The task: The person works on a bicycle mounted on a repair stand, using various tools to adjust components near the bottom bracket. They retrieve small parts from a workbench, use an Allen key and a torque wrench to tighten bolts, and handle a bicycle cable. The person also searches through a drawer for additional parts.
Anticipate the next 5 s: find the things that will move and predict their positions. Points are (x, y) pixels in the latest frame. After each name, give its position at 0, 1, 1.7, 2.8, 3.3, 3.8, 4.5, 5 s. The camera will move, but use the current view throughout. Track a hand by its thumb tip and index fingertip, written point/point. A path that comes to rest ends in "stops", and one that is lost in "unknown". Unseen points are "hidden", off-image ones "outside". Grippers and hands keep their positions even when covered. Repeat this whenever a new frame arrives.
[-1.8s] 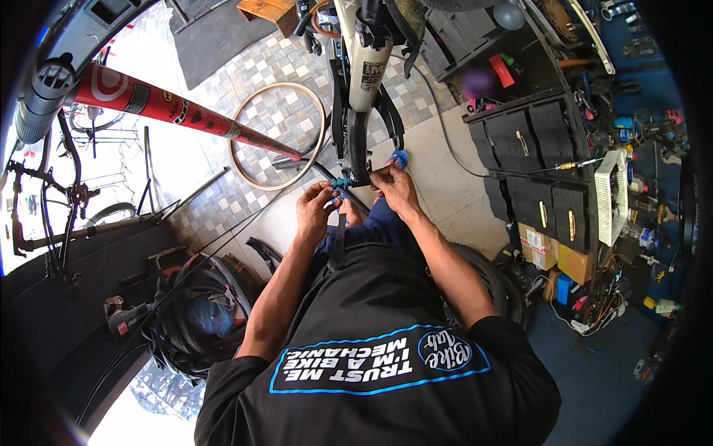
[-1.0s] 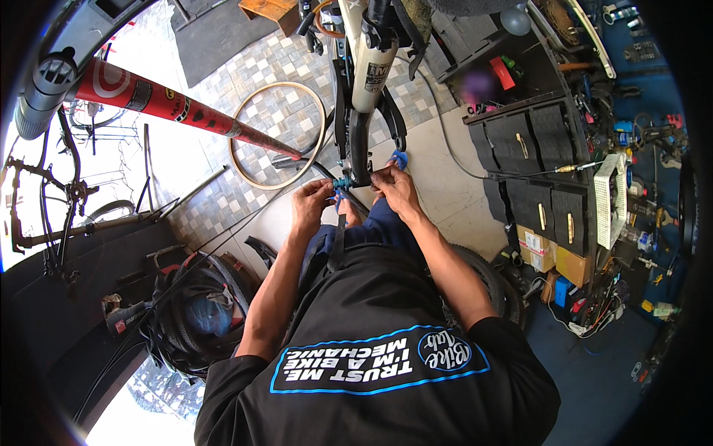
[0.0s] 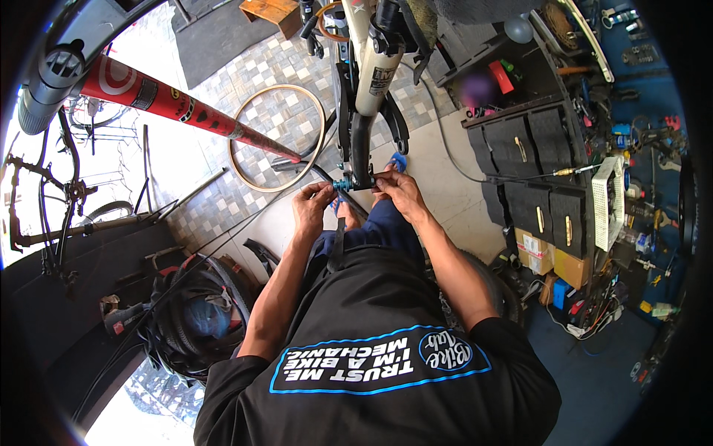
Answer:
blue bearing press tool: (342, 184) (328, 186) hidden hidden hidden hidden hidden hidden
left hand: (329, 187)/(328, 184) (356, 192)/(318, 173) (342, 162)/(291, 163) (387, 142)/(337, 130) (398, 137)/(351, 117) (399, 138)/(351, 114) (334, 171)/(279, 172) (362, 167)/(313, 169)
right hand: (378, 180)/(374, 180) (372, 208)/(360, 188) (566, 236)/(564, 228) (571, 253)/(571, 248) (577, 265)/(577, 261) (587, 259)/(590, 260) (595, 212)/(594, 208) (620, 217)/(623, 214)

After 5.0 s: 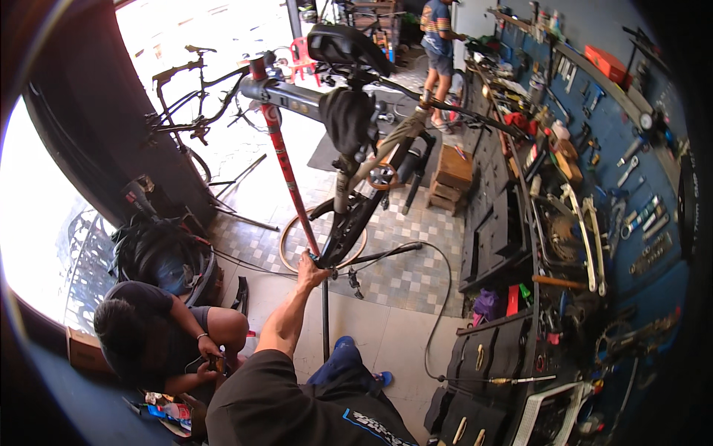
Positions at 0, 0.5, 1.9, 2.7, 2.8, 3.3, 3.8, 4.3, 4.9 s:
long black L-shaped Allen key: hidden hidden (307, 224) (295, 236) stops
blue bearing press tool: hidden (317, 263) (330, 270) stops
left hand: (336, 270)/(312, 248) (335, 275)/(312, 254) (345, 287)/(323, 264) stops

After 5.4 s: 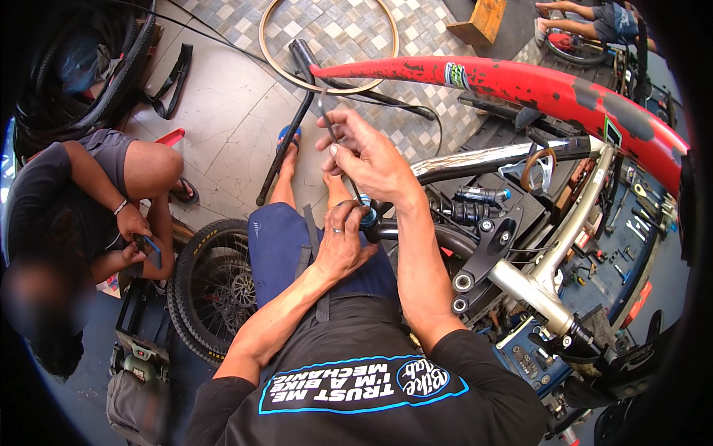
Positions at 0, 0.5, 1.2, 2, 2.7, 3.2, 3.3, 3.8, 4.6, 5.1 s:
long black L-shaped Allen key: (336, 140) (338, 140) (348, 138) (344, 144) (342, 144) (330, 149) (327, 150) (325, 113) (333, 147) (331, 153)
right hand: (336, 149)/(322, 119) (344, 98)/(312, 129) (339, 89)/(319, 107) (337, 84)/(315, 91) (319, 101)/(305, 93) (288, 122)/(285, 110) (287, 115)/(286, 108) (303, 97)/(303, 93) (312, 94)/(314, 98) (299, 117)/(294, 98)

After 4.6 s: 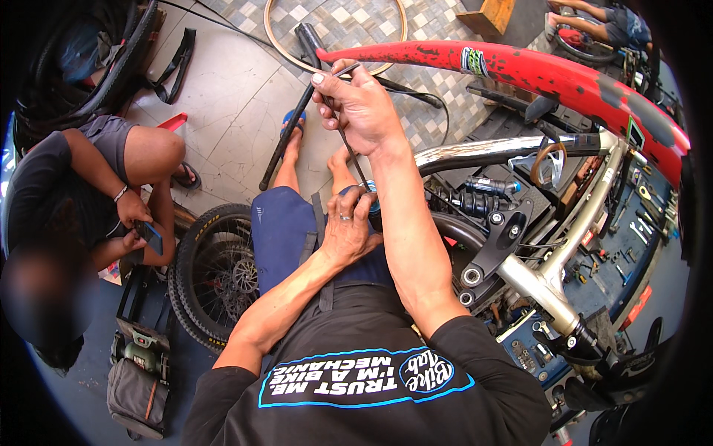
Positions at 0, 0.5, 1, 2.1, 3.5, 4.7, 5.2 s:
long black L-shaped Allen key: (341, 132) (338, 137) hidden (353, 138) (325, 263) (406, 340) (392, 342)
left hand: (381, 231)/(374, 194) (380, 231)/(374, 193) (378, 228)/(371, 193) (378, 230)/(373, 193) (357, 216)/(357, 176) (409, 336)/(403, 332) (407, 340)/(393, 341)
right hand: (320, 76)/(321, 80) (306, 100)/(300, 80) (311, 79)/(313, 74) (333, 69)/(327, 81) (331, 249)/(313, 230) (401, 349)/(405, 347) (368, 379)/(370, 380)

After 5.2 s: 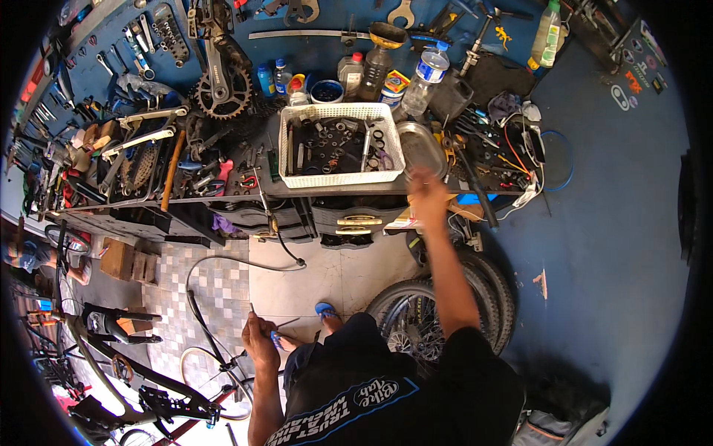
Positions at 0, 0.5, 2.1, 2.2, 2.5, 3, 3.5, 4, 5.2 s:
long black L-shaped Allen key: (263, 327) (237, 347) (262, 364) (261, 365) (271, 388) (209, 415) hidden hidden (236, 441)
yellow folding hex key set: hidden hidden (472, 135) (467, 136) (329, 260) (234, 413) (205, 432) (214, 426) (234, 384)
left hand: (247, 314)/(260, 329) (229, 343)/(241, 354) (259, 361)/(270, 362) (259, 360)/(268, 359) (249, 353)/(243, 341) (216, 415)/(217, 407) (208, 439)/(185, 427) (218, 438)/(212, 434) (213, 421)/(222, 421)
right hand: (407, 186)/(407, 178) (469, 181)/(480, 176) (472, 131)/(467, 130) (470, 133)/(462, 130) (332, 260)/(311, 261) (212, 402)/(227, 411) (188, 408)/(193, 423) (206, 427)/(205, 420) (236, 393)/(226, 386)

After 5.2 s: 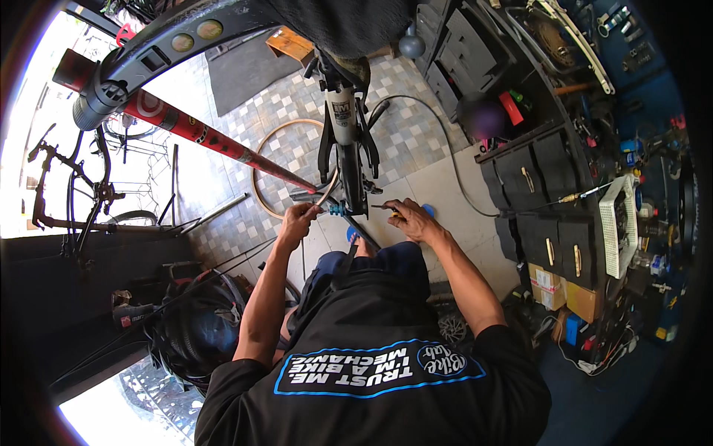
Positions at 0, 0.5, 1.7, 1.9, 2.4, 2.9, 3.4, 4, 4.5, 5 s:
yellow folding hex key set: (399, 214) (399, 214) (398, 210) (394, 210) (389, 209) (388, 209) (379, 224) (395, 235) (401, 234) (396, 216)
left hand: (318, 205)/(319, 214) (323, 206)/(323, 213) (327, 211)/(321, 216) stops
right hand: (388, 221)/(386, 205) (385, 220)/(382, 205) (385, 216)/(381, 203) (383, 216)/(381, 204) (383, 218)/(387, 210) (381, 218)/(386, 208) (383, 195)/(382, 206) (387, 201)/(389, 213) (386, 203)/(389, 213) (387, 222)/(399, 202)

